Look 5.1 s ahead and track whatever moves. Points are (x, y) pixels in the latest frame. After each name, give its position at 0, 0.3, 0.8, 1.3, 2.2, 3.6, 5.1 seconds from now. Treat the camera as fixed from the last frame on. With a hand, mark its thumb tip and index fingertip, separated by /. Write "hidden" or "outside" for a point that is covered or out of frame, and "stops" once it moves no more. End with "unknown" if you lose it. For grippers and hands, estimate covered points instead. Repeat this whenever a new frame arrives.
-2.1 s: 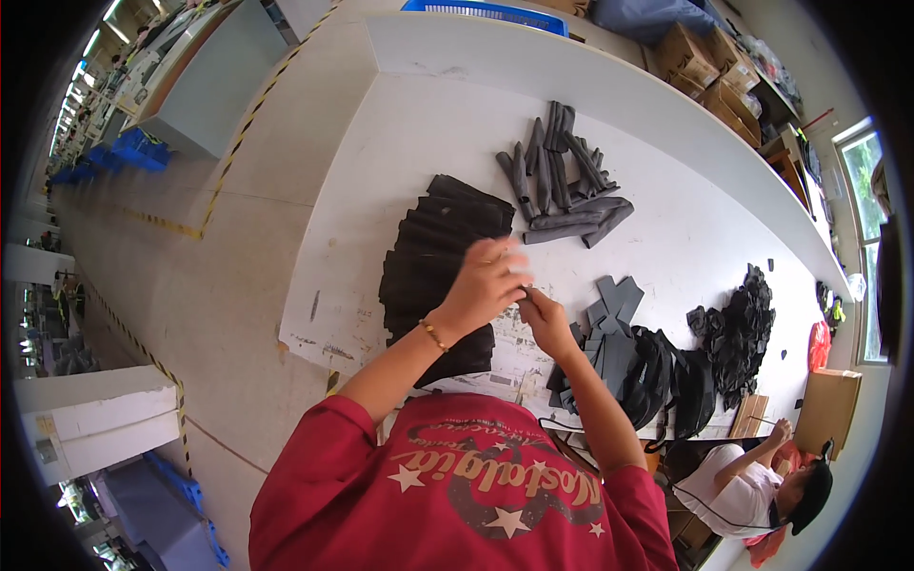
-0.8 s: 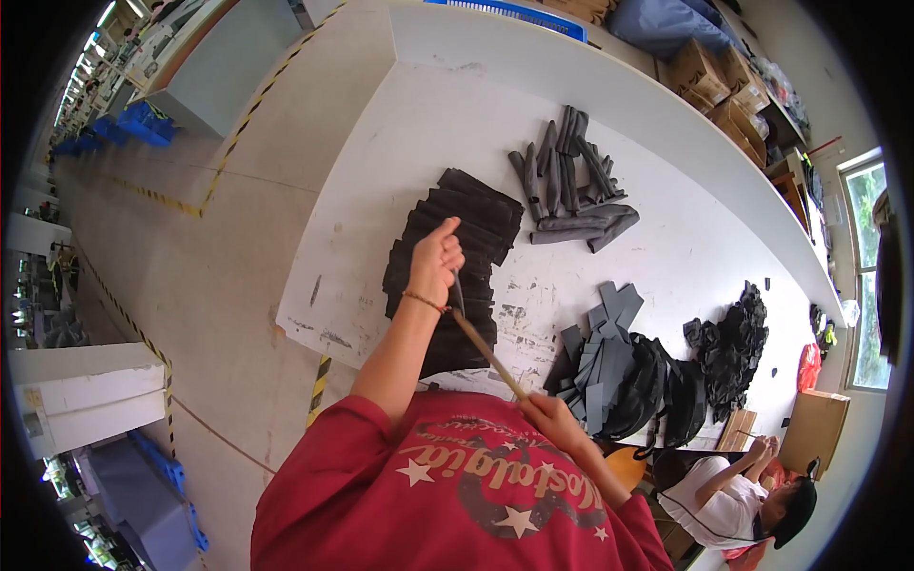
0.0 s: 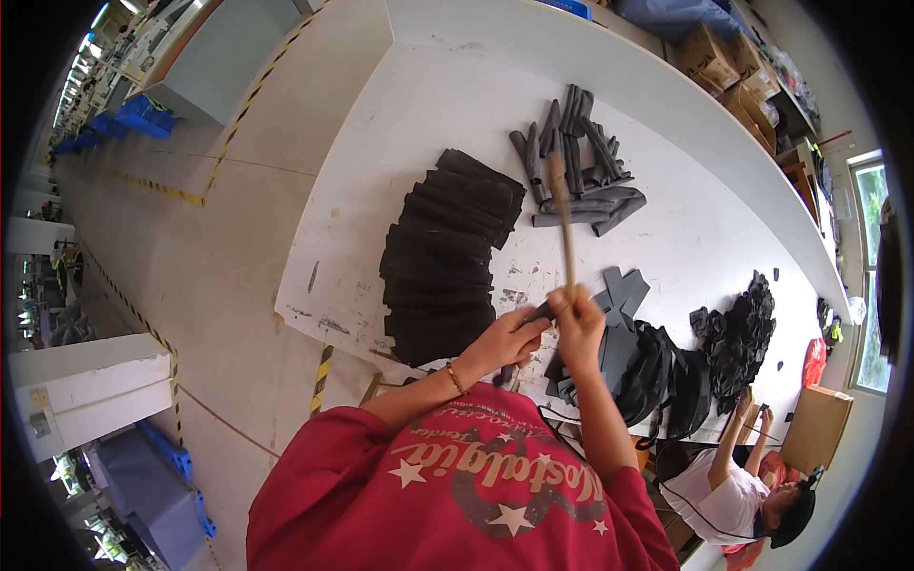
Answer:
wooden hooked stick: (564, 228) (670, 140) (538, 288) (535, 289) (482, 266) (723, 156) (533, 303)
dark gray fabric tube: (531, 323) (598, 174) (609, 194) (609, 194) (609, 194) (609, 194) hidden
dark gray fabric tube: hidden hidden (443, 245) (441, 259) (481, 267) (558, 332) (574, 161)
left hand: (549, 331)/(551, 332) (519, 321)/(518, 325) (474, 277)/(471, 273) (472, 272)/(469, 268) (470, 242)/(480, 242) (531, 343)/(521, 355) (472, 274)/(467, 271)
right hand: (556, 293)/(556, 296) (638, 178)/(634, 178) (588, 312)/(585, 308) (589, 312)/(587, 306) (503, 324)/(502, 313) (695, 169)/(678, 180) (583, 337)/(581, 328)

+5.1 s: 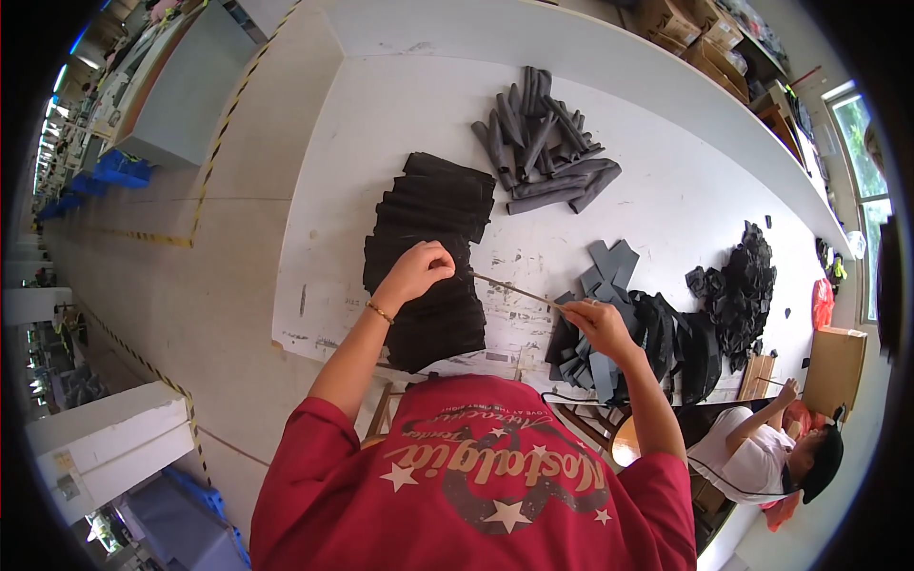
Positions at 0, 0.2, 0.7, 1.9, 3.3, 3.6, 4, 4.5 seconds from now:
wooden hooked stick: (518, 291) (515, 288) (515, 287) hidden (478, 298) (469, 295) (501, 366) (674, 273)
dark gray fabric tube: (426, 266) (423, 265) (423, 269) (465, 266) (446, 257) (441, 253) (503, 327) hidden
left hand: (451, 273)/(447, 270) (450, 273)/(444, 271) (450, 276)/(445, 273) (481, 278)/(481, 268) (432, 227)/(442, 225) (425, 216)/(436, 221) (359, 195)/(374, 200) (369, 234)/(382, 240)
right hand: (574, 317)/(571, 308) (569, 312)/(567, 304) (569, 310)/(567, 302) (487, 292)/(481, 278) (478, 306)/(477, 296) (479, 319)/(475, 310) (542, 394)/(541, 392) (639, 316)/(636, 320)

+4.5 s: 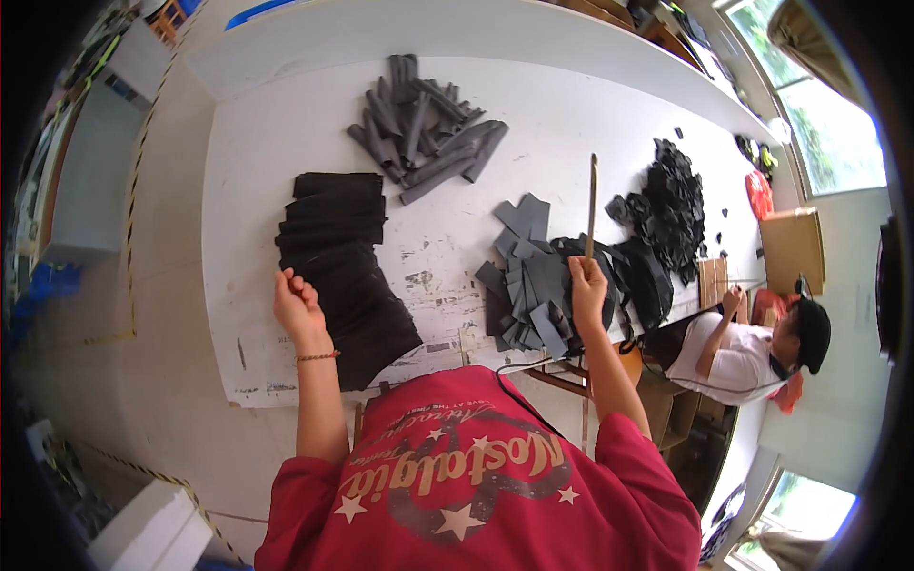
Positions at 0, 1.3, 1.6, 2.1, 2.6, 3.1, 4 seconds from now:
wooden hooked stick: (591, 211) (514, 116) (467, 155) (440, 151) (422, 258) (417, 258) (365, 275)
dark gray fabric tube: hidden (470, 259) (445, 246) (388, 173) stops
dark gray fabric tube: hidden hidden hidden hidden (322, 267) (318, 272) (350, 278)
left hand: (278, 269)/(292, 271) (439, 235)/(436, 222) (438, 240)/(434, 241) (357, 264)/(349, 258) (352, 266)/(350, 261) (349, 270)/(347, 265) (347, 262)/(357, 262)
right hand: (568, 264)/(567, 269) (491, 196)/(481, 197) (454, 233)/(451, 215) (477, 194)/(473, 194) (482, 271)/(476, 266) (479, 266)/(474, 262) (412, 313)/(406, 300)

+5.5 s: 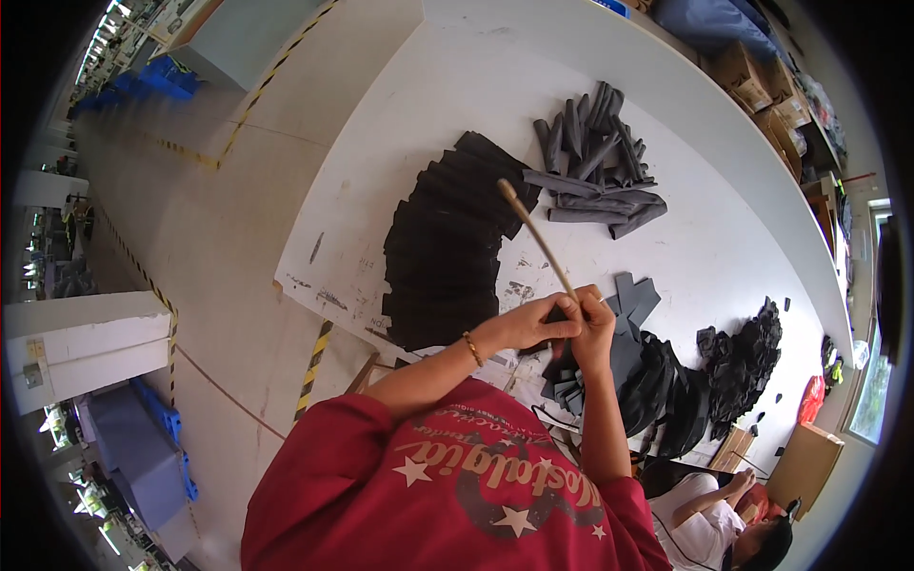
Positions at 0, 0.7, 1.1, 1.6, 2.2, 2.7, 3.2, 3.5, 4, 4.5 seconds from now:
wooden hooked stick: (541, 243) (542, 232) (545, 279) (535, 284) (498, 310) (522, 364) (569, 240) (576, 226) (604, 190) (544, 327)
dark gray fabric tube: (558, 331) (576, 171) stops
dark gray fabric tube: hidden hidden (451, 249) (494, 262) (480, 270) (492, 292) (526, 288) (555, 316) (606, 153) (606, 153)
left hand: (573, 316)/(569, 313) (469, 261)/(468, 254) (471, 261)/(475, 252) (519, 279)/(525, 271) (465, 231)/(477, 231) (480, 215)/(490, 224) (494, 218)/(502, 223) (571, 307)/(569, 316) (482, 315)/(480, 308) (476, 303)/(473, 298)
right hand: (566, 297)/(570, 307) (595, 267)/(590, 263) (598, 305)/(595, 300) (547, 297)/(541, 280) (504, 319)/(502, 309) (548, 405)/(542, 402) (543, 295)/(548, 295) (579, 283)/(576, 285) (624, 238)/(618, 233) (595, 349)/(592, 343)

